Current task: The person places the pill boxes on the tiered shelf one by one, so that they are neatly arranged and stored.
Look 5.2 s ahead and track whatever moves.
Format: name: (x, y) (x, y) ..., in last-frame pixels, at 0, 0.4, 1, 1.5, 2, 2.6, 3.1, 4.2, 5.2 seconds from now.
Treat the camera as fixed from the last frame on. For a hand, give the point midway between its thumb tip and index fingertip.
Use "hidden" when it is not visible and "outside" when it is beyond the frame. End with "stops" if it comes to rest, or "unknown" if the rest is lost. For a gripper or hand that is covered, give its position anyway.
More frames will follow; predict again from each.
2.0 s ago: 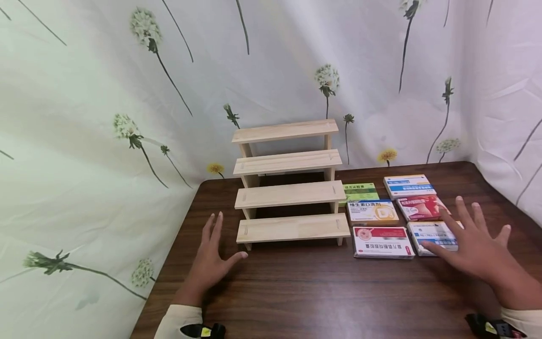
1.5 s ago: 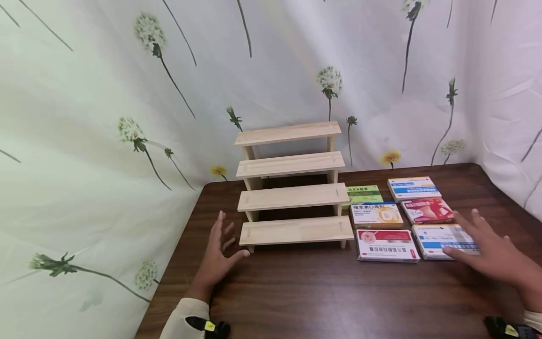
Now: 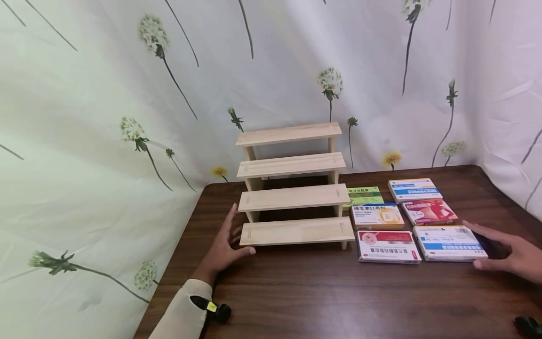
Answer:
white and blue pill box: (450, 242) (450, 242) (450, 243) (450, 242) (451, 242) (453, 243) (455, 237) (432, 200) (389, 162)
right hand: (457, 237) (454, 239) (455, 242) (455, 242) (456, 242) (460, 241) (461, 238) (439, 202) (396, 161)

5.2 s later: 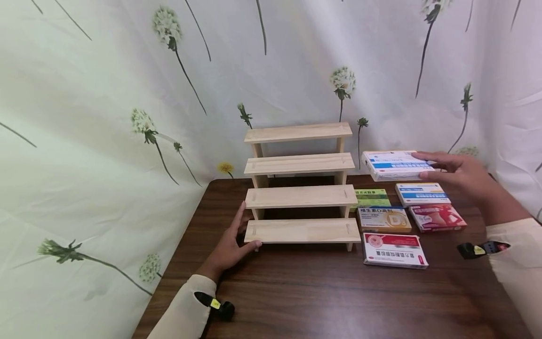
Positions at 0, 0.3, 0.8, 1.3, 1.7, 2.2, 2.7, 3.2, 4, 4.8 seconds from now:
white and blue pill box: (400, 165) (390, 147) (354, 132) (326, 128) (311, 129) (294, 130) (281, 128) (279, 130) stops
right hand: (406, 164) (395, 149) (359, 130) (331, 125) (316, 127) (298, 129) (283, 125) (280, 130) stops

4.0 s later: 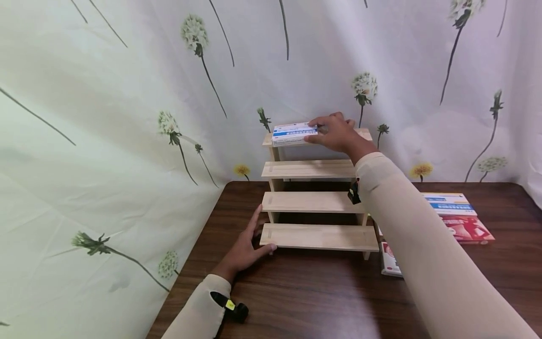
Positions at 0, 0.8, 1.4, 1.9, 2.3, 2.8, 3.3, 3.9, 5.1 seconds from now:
right hand: (296, 132) (295, 132) (294, 133) (296, 130) (299, 133) (318, 143) (335, 163) (364, 184) (405, 221)

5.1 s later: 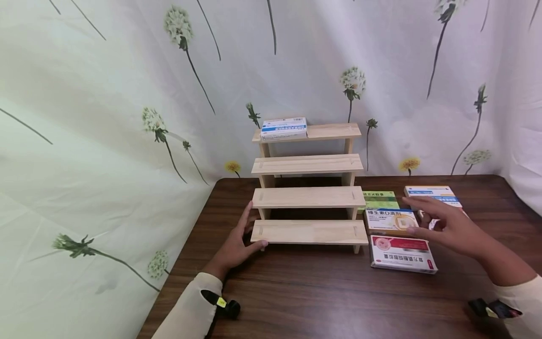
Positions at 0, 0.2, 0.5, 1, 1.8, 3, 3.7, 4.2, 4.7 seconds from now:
right hand: (393, 215) (395, 224) (399, 234) (404, 244) (410, 252) (410, 260) (411, 260) (412, 259) (417, 259)

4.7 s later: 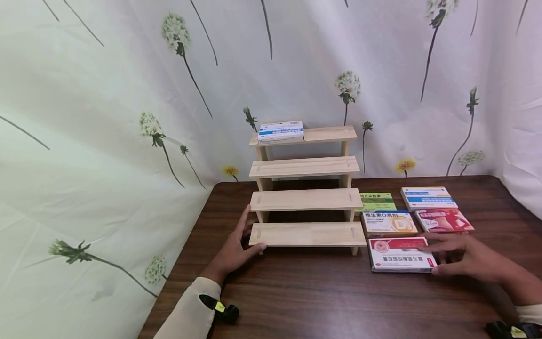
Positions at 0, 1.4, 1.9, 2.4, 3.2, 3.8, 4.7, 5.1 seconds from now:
white and red pill box: (401, 254) (409, 234) (408, 225) (410, 204) (401, 167) (389, 145) (362, 129) (351, 129)
right hand: (415, 259) (424, 240) (425, 231) (426, 209) (417, 169) (402, 146) (371, 126) (360, 124)

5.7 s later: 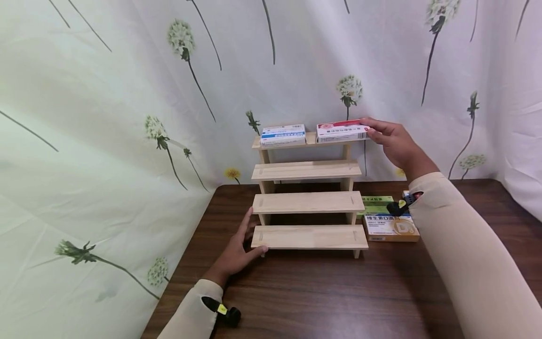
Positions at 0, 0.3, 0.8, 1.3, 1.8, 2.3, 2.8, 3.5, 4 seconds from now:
white and red pill box: (344, 131) (339, 132) (334, 132) stops
right hand: (350, 125) (346, 126) (340, 127) (338, 128) (342, 131) (349, 138) (355, 151) (364, 167) (377, 177)

